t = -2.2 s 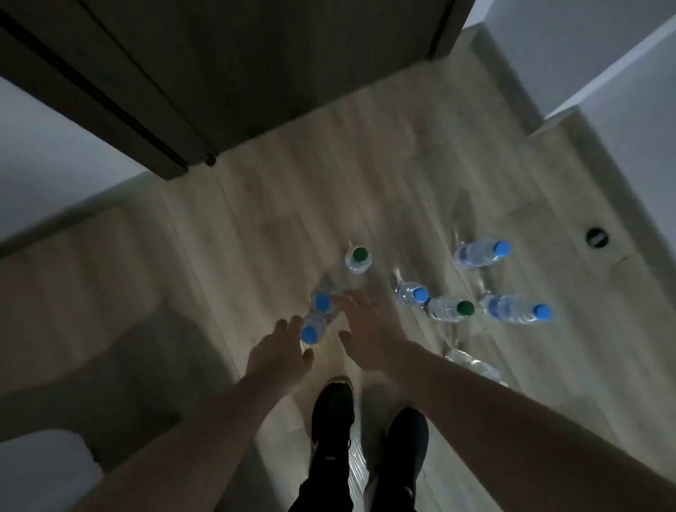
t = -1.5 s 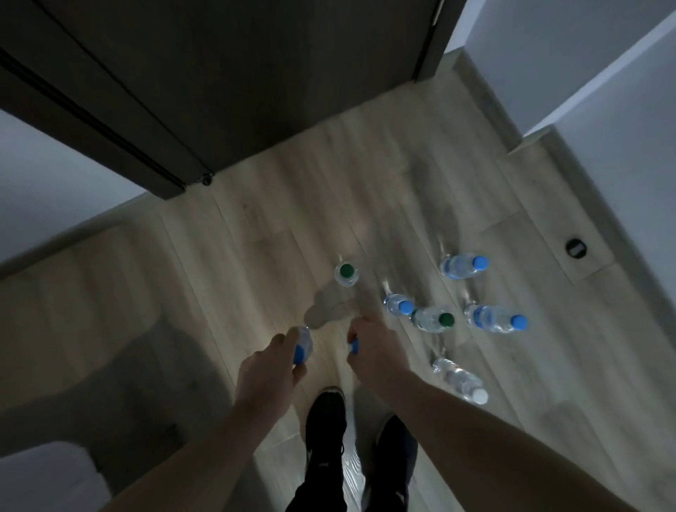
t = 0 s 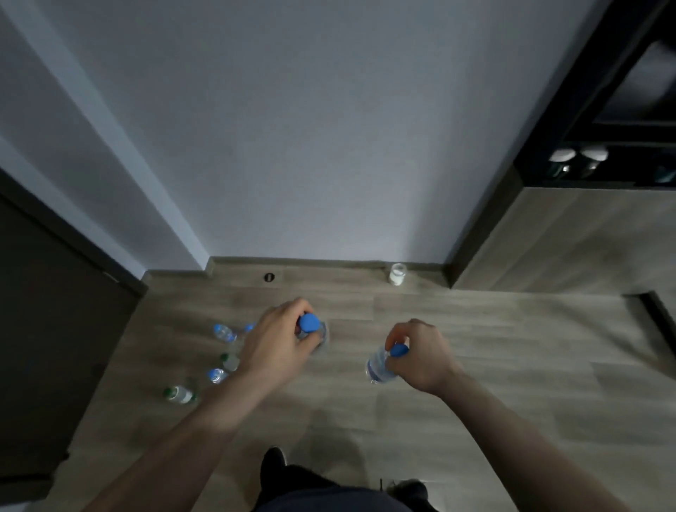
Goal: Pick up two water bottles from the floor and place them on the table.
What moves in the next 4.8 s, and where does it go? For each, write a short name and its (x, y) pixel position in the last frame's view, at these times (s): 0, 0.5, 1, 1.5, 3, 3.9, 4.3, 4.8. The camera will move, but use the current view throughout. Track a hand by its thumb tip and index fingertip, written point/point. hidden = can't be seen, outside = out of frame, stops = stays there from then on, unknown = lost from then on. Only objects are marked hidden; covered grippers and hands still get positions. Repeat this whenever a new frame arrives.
blue-capped water bottle: (315, 331) (564, 325) outside outside outside outside outside outside
blue-capped water bottle: (383, 365) (632, 375) outside outside outside outside outside outside
left hand: (315, 332)/(306, 325) (554, 308)/(547, 298) outside outside outside outside outside outside
right hand: (389, 360)/(386, 353) (627, 365)/(620, 355) outside outside outside outside outside outside

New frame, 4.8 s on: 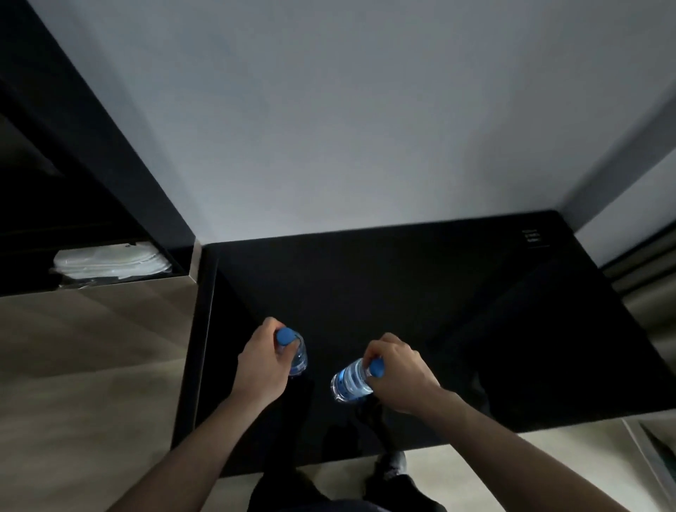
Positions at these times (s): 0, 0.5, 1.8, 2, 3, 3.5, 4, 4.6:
blue-capped water bottle: (294, 353) (336, 323) (485, 261) (508, 260) (530, 274) (523, 273) (523, 273) hidden
blue-capped water bottle: (355, 381) (442, 347) (557, 259) (575, 261) (589, 285) (567, 293) (567, 293) hidden
left hand: (297, 340)/(290, 336) (354, 321)/(348, 309) (512, 244)/(502, 239) (538, 246)/(527, 239) (558, 258)/(539, 240) (409, 309)/(400, 285) (290, 396)/(263, 367) outside
right hand: (369, 374)/(364, 367) (453, 338)/(451, 331) (568, 248)/(571, 240) (586, 249)/(587, 242) (601, 263)/(595, 248) (458, 283)/(448, 263) (354, 350)/(326, 311) outside

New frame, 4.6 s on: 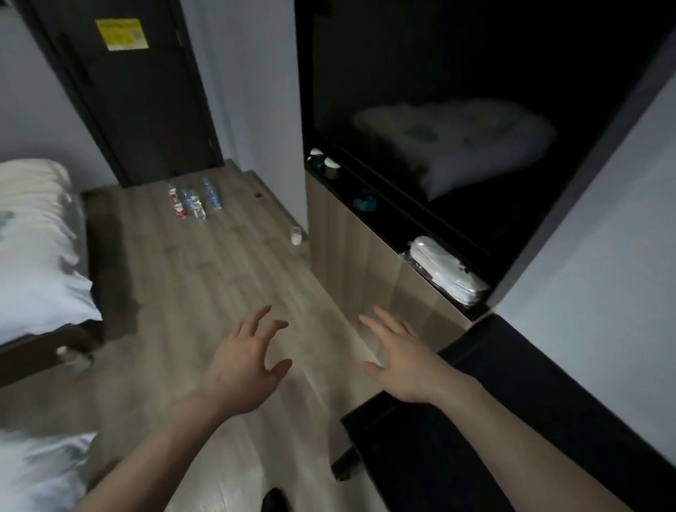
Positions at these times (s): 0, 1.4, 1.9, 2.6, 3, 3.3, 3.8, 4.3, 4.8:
left hand: (286, 359)/(281, 321) (79, 152)/(78, 155) (54, 134)/(50, 126) (69, 118)/(66, 112) (71, 104)/(67, 99) (74, 100)/(71, 95) (94, 99)/(97, 96) (116, 98)/(121, 93) (133, 122)/(142, 120)
right hand: (355, 358)/(355, 307) (145, 158)/(149, 144) (104, 136)/(114, 125) (107, 121)/(116, 113) (106, 103)/(111, 95) (109, 100)/(114, 93) (123, 99)/(132, 94) (137, 99)/(145, 94) (145, 116)/(156, 115)

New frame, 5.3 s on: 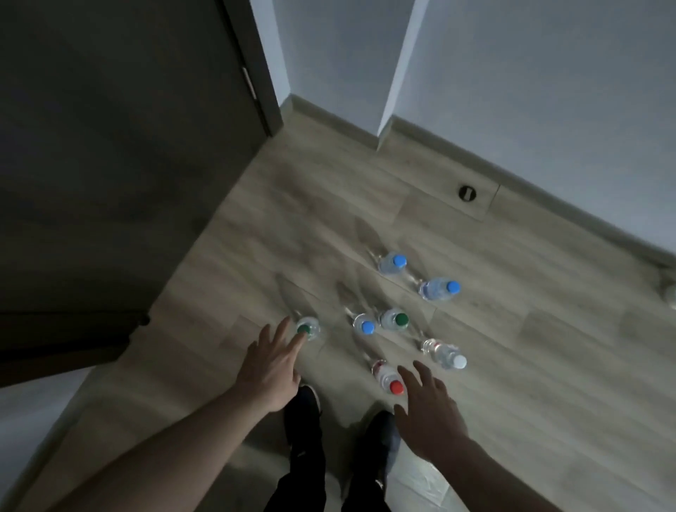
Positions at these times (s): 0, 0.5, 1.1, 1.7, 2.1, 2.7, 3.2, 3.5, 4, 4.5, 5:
green-capped water bottle: (307, 327) (311, 328) (316, 383) outside hidden hidden hidden hidden hidden hidden hidden
red-capped water bottle: (388, 378) (383, 376) (405, 403) outside hidden hidden hidden hidden hidden hidden hidden
left hand: (298, 370)/(305, 327) (310, 341)/(310, 327) (323, 413)/(312, 390) unknown
right hand: (395, 403)/(399, 362) (394, 392)/(389, 382) (423, 432)/(422, 425) unknown

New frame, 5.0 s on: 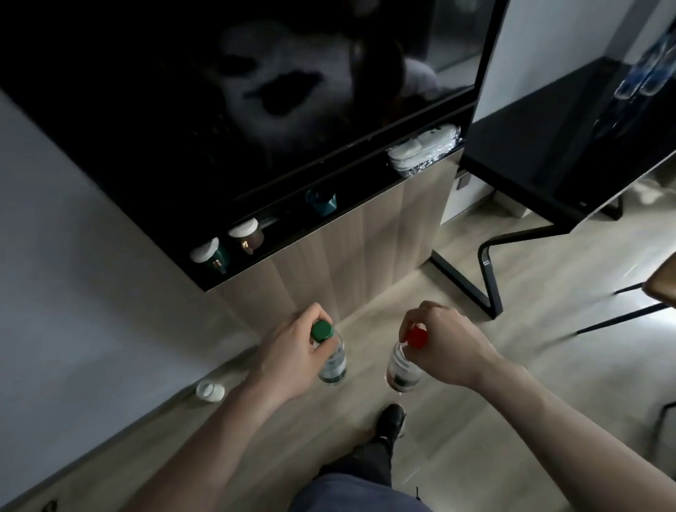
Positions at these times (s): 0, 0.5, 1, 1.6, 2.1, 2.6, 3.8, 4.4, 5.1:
green-capped water bottle: (331, 356) (478, 228) (628, 189) (644, 126) (639, 100) (630, 91) (639, 77) (656, 59) (663, 53)
red-capped water bottle: (407, 362) (542, 249) outside outside outside (675, 77) (669, 68) outside outside
left hand: (333, 338)/(320, 333) (479, 224)/(468, 217) (617, 182)/(602, 176) (637, 123)/(626, 120) (630, 100)/(626, 95) (625, 94)/(618, 92) (632, 79)/(629, 78) (649, 60)/(644, 58) (660, 50)/(637, 44)
right hand: (412, 352)/(400, 347) (539, 250)/(533, 244) outside outside outside (666, 83)/(662, 83) (660, 71)/(660, 67) (668, 59)/(668, 51) outside/(665, 40)

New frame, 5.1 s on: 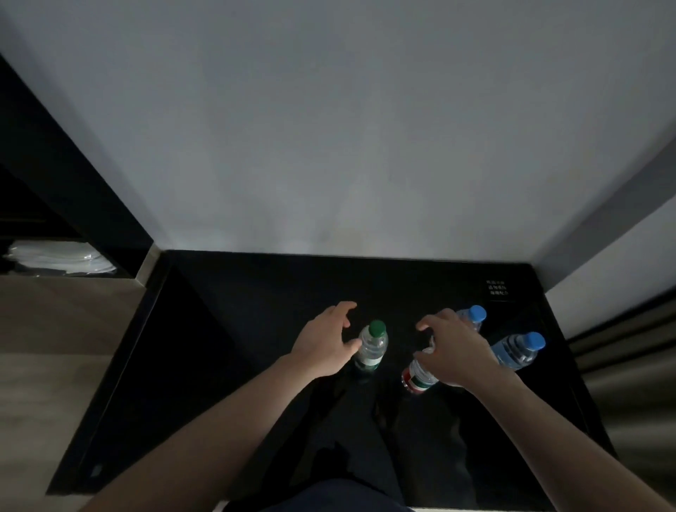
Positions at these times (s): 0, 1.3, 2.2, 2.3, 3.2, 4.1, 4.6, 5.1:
left hand: (362, 338)/(355, 301) outside outside outside outside outside outside outside
right hand: (414, 352)/(416, 324) outside outside outside outside outside outside outside

